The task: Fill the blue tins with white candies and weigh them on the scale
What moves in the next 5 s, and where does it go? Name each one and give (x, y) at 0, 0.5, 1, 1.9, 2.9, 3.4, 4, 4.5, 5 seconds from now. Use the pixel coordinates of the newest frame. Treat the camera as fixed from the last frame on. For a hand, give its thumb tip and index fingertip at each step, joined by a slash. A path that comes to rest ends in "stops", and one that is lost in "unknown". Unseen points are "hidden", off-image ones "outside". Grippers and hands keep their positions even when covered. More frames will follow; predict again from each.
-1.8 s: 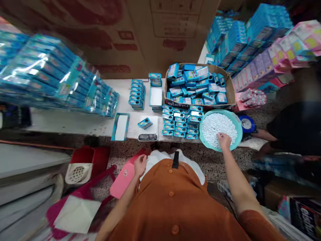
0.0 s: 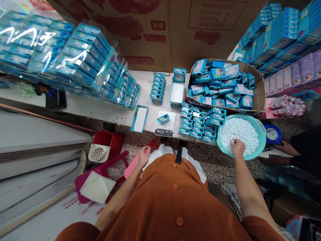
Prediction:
left hand: (149, 148)/(149, 148) (150, 148)/(150, 148) (151, 148)/(151, 147) (150, 148)/(150, 148) (151, 150)/(151, 150) (149, 144)/(150, 144) (140, 140)/(142, 140) (137, 139)/(139, 139) (137, 138)/(139, 138)
right hand: (231, 141)/(232, 140) (231, 141)/(232, 141) (231, 140)/(232, 141) (241, 140)/(242, 143) (233, 139)/(233, 142) (197, 132)/(197, 132) (168, 117)/(166, 116) (167, 118)/(164, 117) (173, 117)/(172, 117)

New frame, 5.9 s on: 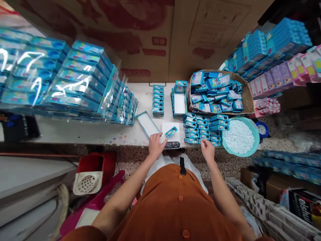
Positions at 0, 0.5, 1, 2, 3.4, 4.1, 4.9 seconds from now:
small blue candy tin: (171, 132) (170, 128) (181, 92) (183, 88) stops
small blue candy tin: (223, 128) (223, 128) (223, 128) (223, 128) (225, 135) (239, 142) (173, 129)
left hand: (167, 139)/(163, 133) (169, 130)/(170, 125) (181, 94)/(182, 88) (193, 109)/(193, 97) (226, 139)/(226, 133) (242, 146)/(242, 140) (174, 133)/(174, 127)
right hand: (202, 141)/(199, 141) (198, 142)/(196, 139) (180, 116)/(179, 114) (192, 131)/(192, 125) (232, 135)/(231, 137) (255, 137)/(251, 139) (245, 148)/(240, 146)

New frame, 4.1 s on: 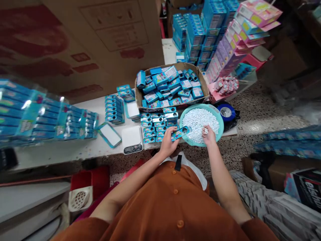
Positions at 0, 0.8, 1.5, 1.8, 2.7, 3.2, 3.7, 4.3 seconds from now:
small blue candy tin: (180, 133) (126, 134) stops
left hand: (179, 137)/(177, 131) (124, 138)/(122, 132) (117, 150)/(110, 141) (115, 161)/(108, 155) (117, 170)/(113, 165) (130, 172)/(125, 167) (120, 163)/(116, 159) (105, 168)/(103, 164)
right hand: (208, 123)/(205, 127) (199, 137)/(199, 137) (191, 138)/(193, 138) (189, 137)/(191, 137) (193, 132)/(195, 131) (200, 128)/(201, 129) (142, 132)/(143, 132) (123, 133)/(125, 133)

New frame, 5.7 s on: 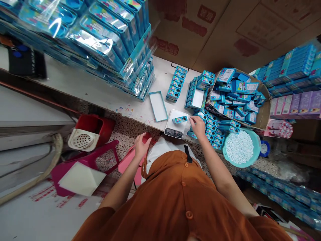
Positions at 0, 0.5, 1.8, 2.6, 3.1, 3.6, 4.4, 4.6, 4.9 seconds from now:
left hand: (150, 138)/(147, 134) (155, 139)/(151, 135) (168, 146)/(164, 141) (155, 141)/(151, 137) (149, 140)/(145, 136) (148, 139)/(145, 135) (147, 139)/(144, 136) (149, 138)/(146, 134) (156, 140)/(151, 136)
right hand: (190, 119)/(189, 118) (232, 147)/(235, 148) (241, 148)/(239, 148) (187, 119)/(186, 119) (185, 120)/(184, 119) (184, 119)/(183, 118) (199, 120)/(197, 122) (225, 137)/(221, 139) (231, 147)/(235, 146)

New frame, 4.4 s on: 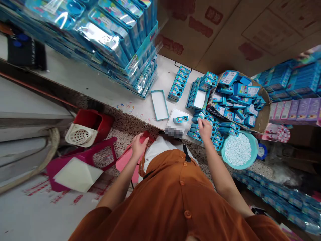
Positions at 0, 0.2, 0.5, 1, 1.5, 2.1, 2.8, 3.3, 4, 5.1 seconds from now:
left hand: (148, 138)/(144, 134) (150, 137)/(146, 133) (157, 139)/(152, 134) (171, 147)/(166, 142) (174, 147)/(169, 142) (160, 144)/(156, 139) (150, 143)/(146, 139) (150, 143)/(147, 138) (157, 137)/(155, 132) (169, 145)/(165, 139)
right hand: (200, 121)/(198, 123) (225, 139)/(221, 140) (230, 149)/(233, 149) (233, 149)/(232, 148) (239, 148)/(237, 146) (190, 122)/(189, 120) (185, 121)/(184, 118) (198, 127)/(196, 126) (212, 140)/(209, 140) (228, 151)/(230, 150)

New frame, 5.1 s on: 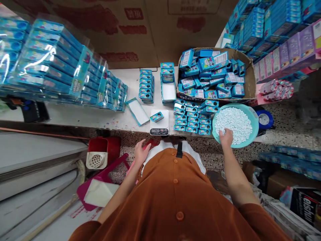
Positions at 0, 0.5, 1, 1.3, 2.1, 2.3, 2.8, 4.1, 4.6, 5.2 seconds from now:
left hand: (150, 144)/(147, 140) (151, 146)/(147, 142) (149, 145)/(146, 141) (147, 144)/(144, 141) (139, 146)/(136, 143) (137, 146)/(135, 143) (137, 146)/(135, 143) (136, 146)/(134, 144) (137, 141)/(135, 138) (137, 143)/(134, 141)
right hand: (221, 131)/(224, 129) (225, 131)/(223, 130) (227, 131)/(227, 132) (223, 126)/(225, 127) (159, 115)/(157, 116) (158, 115)/(156, 116) (156, 115)/(157, 115) (170, 110)/(170, 112) (203, 128)/(202, 128) (219, 129)/(222, 127)

